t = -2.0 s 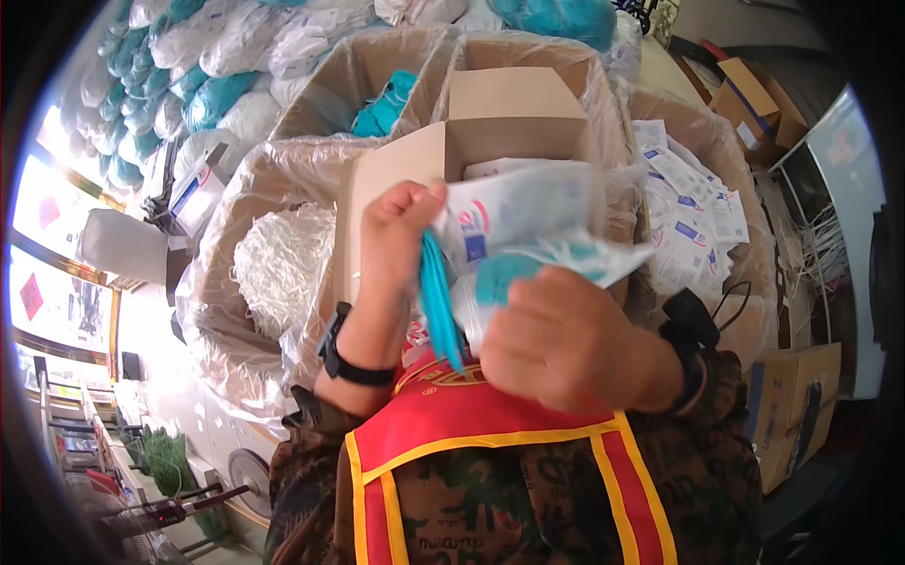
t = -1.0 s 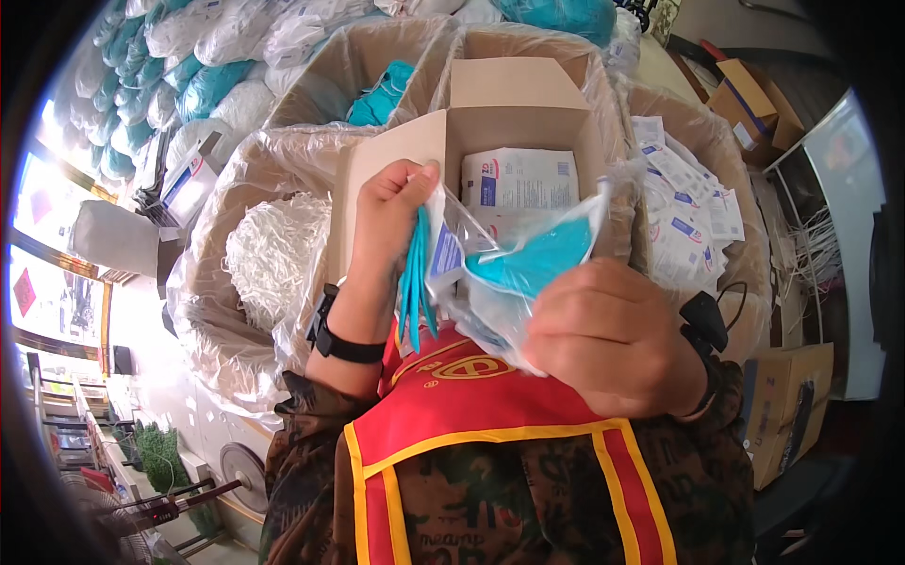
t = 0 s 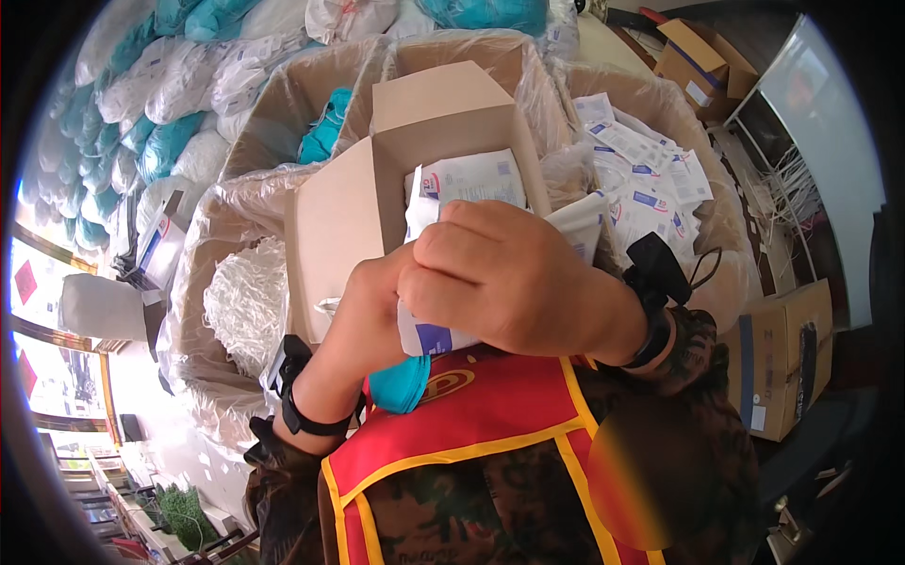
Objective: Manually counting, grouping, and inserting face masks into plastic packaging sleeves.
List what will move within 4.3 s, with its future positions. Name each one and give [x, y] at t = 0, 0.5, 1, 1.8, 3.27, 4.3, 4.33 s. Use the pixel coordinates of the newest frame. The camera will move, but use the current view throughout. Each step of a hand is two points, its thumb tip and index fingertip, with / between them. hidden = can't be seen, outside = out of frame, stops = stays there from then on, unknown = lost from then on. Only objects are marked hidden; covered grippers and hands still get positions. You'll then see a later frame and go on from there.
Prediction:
stack of teal face masks: [400, 383] [404, 372] [397, 372] [398, 330] [254, 342] [337, 335] [340, 335]
white printed mask pouch: [566, 240] [437, 275] [437, 288] [621, 136] hidden hidden hidden
white printed mask pouch: hidden hidden [492, 304] [492, 304] [487, 278] [490, 270] [488, 270]
teal folded face mask: [468, 253] [468, 242] [448, 260] [439, 211] hidden hidden hidden
left hand: [453, 315]/[452, 270] [447, 300]/[395, 240] [417, 297]/[408, 268] [401, 234]/[393, 198] [174, 290]/[192, 308] [302, 268]/[305, 286] [311, 268]/[310, 283]
right hand: [435, 301]/[420, 290] [553, 244]/[538, 230] [561, 246]/[543, 229] [540, 188]/[523, 126] [473, 267]/[467, 233] [466, 253]/[457, 230] [464, 255]/[456, 234]

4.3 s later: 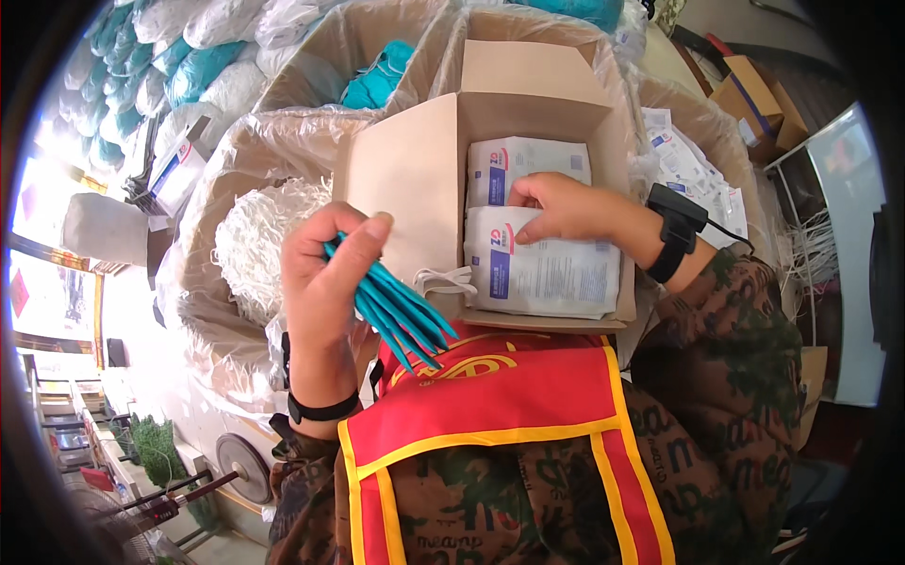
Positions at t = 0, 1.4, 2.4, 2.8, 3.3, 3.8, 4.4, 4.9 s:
stack of teal face masks: [396, 311] [501, 314] [481, 306] [481, 310] [395, 258] [442, 343] [456, 325] [442, 296]
white printed mask pouch: [543, 263] [580, 219] [574, 270] [580, 245] [536, 237] [583, 269] [568, 237] [600, 220]
teal folded face mask: hidden hidden hidden hidden hidden hidden [548, 221] [480, 183]
left hand: [376, 228]/[369, 245] [498, 206]/[496, 223] [509, 233]/[505, 231] [491, 206]/[489, 212] [399, 167]/[390, 151] [495, 294]/[523, 244] [496, 266]/[505, 230] [450, 202]/[424, 160]
right hand: [523, 243]/[516, 217] [544, 253]/[553, 250] [537, 241]/[556, 226] [543, 262]/[549, 258] [599, 260]/[619, 258] [565, 230]/[581, 222] [619, 220]/[622, 183] [681, 231]/[679, 226]

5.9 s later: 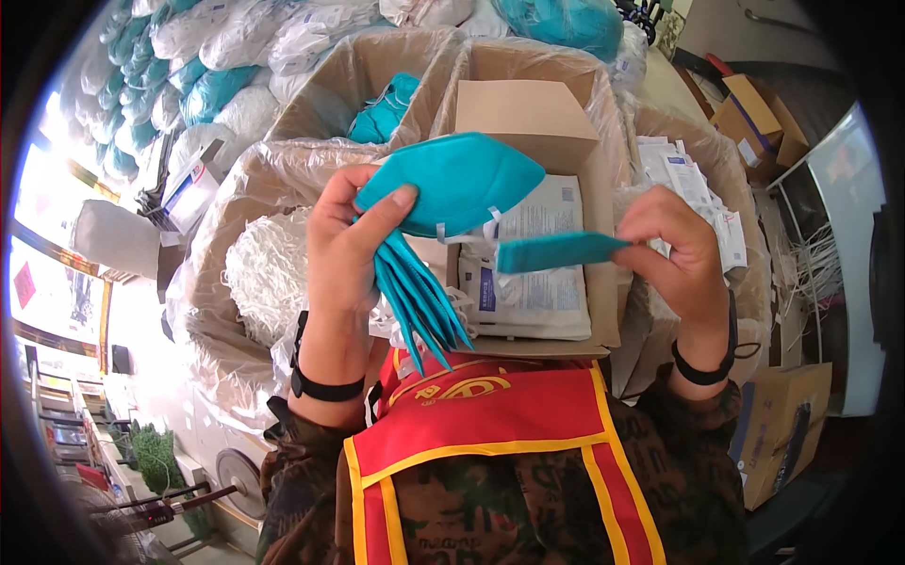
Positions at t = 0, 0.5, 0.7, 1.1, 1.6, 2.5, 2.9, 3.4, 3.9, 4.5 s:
stack of teal face masks: [419, 299] [434, 271] [441, 271] [439, 262] [498, 366] [488, 187] [478, 147] [485, 154] [322, 133] [354, 132]
teal folded face mask: [455, 184] [541, 166] [464, 250] hidden hidden hidden hidden hidden hidden hidden
left hand: [411, 195]/[399, 181] [367, 165]/[382, 154] [382, 167]/[405, 157] [402, 164]/[392, 187] [488, 346]/[478, 288] [510, 295]/[500, 190] [474, 225]/[464, 198] [483, 246]/[469, 178] [291, 178]/[337, 127] [297, 195]/[397, 130]
right hand: [619, 252]/[627, 240] [582, 204]/[599, 205] [493, 280]/[507, 276] [465, 307]/[451, 209] [527, 384]/[518, 295] [543, 234]/[497, 100] [557, 269]/[561, 106] [517, 246]/[515, 208] [526, 287]/[514, 280] [496, 319]/[485, 324]

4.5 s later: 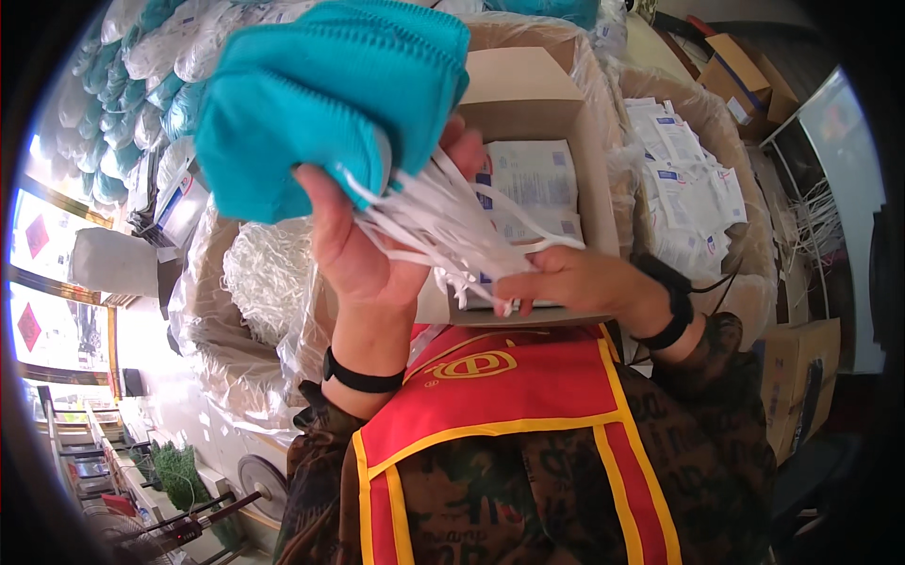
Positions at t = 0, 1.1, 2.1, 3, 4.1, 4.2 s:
stack of teal face masks: [337, 110] [546, 357] [541, 363] [529, 362] [438, 316] [444, 318]
left hand: [284, 179]/[381, 103] [478, 330]/[543, 320] [468, 341]/[498, 322] [450, 345]/[490, 312] [381, 304]/[415, 280] [383, 307]/[417, 283]
right hand: [499, 288]/[489, 295] [547, 247]/[524, 235] [561, 302]/[536, 292] [584, 309]/[589, 301] [655, 254]/[646, 268] [652, 245]/[641, 260]

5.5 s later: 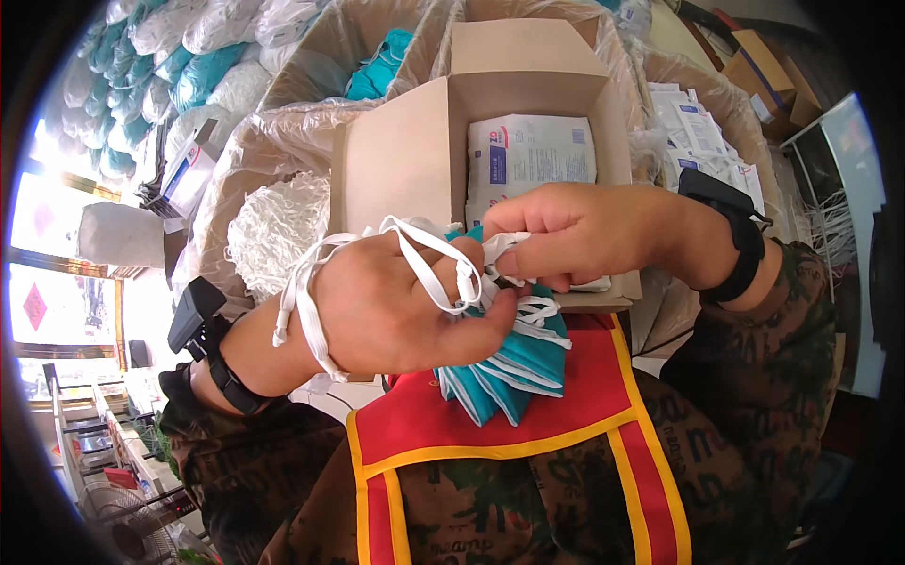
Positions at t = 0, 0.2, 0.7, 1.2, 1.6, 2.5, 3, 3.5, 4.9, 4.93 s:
stack of teal face masks: [509, 353] [510, 353] [514, 347] [530, 351] [535, 353] [525, 340] [471, 344] [462, 316] [418, 263] [428, 262]
left hand: [437, 310]/[491, 308] [438, 309]/[485, 296] [448, 305]/[485, 285] [463, 313]/[509, 299] [465, 312]/[504, 300] [447, 307]/[497, 283] [400, 309]/[434, 277] [386, 293]/[420, 257] [346, 259]/[368, 221] [359, 260]/[396, 220]
right hand: [508, 272]/[501, 282] [520, 262]/[515, 265] [507, 259]/[515, 278] [535, 282]/[542, 299] [541, 276]/[530, 292] [571, 291]/[585, 321] [671, 369]/[684, 370] [670, 347]/[678, 348] [720, 233]/[716, 267] [696, 228]/[694, 265]

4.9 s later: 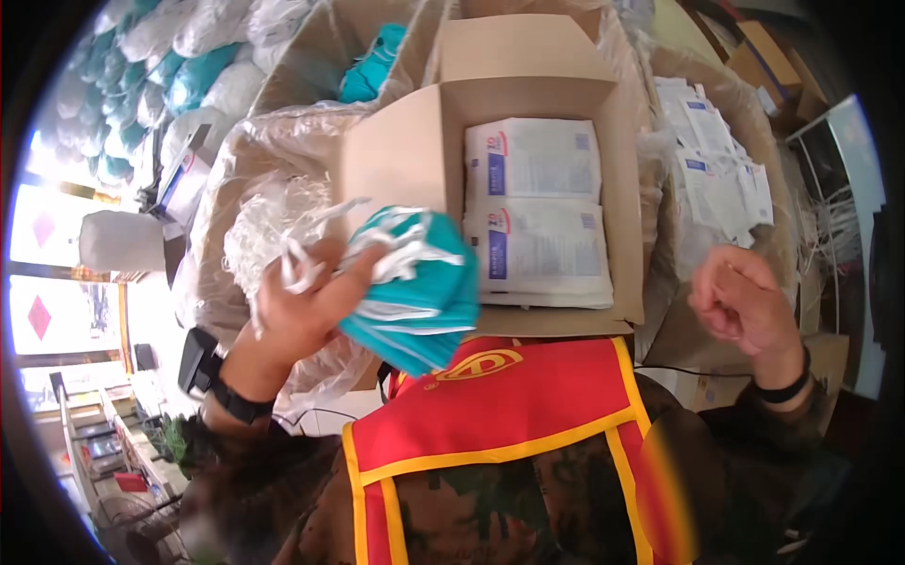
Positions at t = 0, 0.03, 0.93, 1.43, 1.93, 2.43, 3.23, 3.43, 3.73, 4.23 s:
stack of teal face masks: [410, 290] [420, 290] [461, 359] [186, 169] [223, 71] [267, 85] [265, 94] [264, 93] [257, 97] [254, 102]
left hand: [337, 286]/[356, 250] [350, 289]/[384, 250] [389, 333]/[421, 310] [177, 229]/[203, 192] [221, 191]/[277, 112] [232, 122]/[288, 129] [245, 114]/[301, 101] [242, 113]/[301, 102] [238, 115]/[295, 106] [218, 127]/[274, 126]
right hand: [730, 268]/[723, 300] [706, 263]/[700, 298] [578, 369]/[583, 358] [718, 259]/[705, 293] [504, 150]/[465, 190] [461, 317]/[489, 337] [489, 402]/[463, 356] [494, 392]/[474, 351] [475, 369]/[461, 349] [501, 319]/[490, 337]

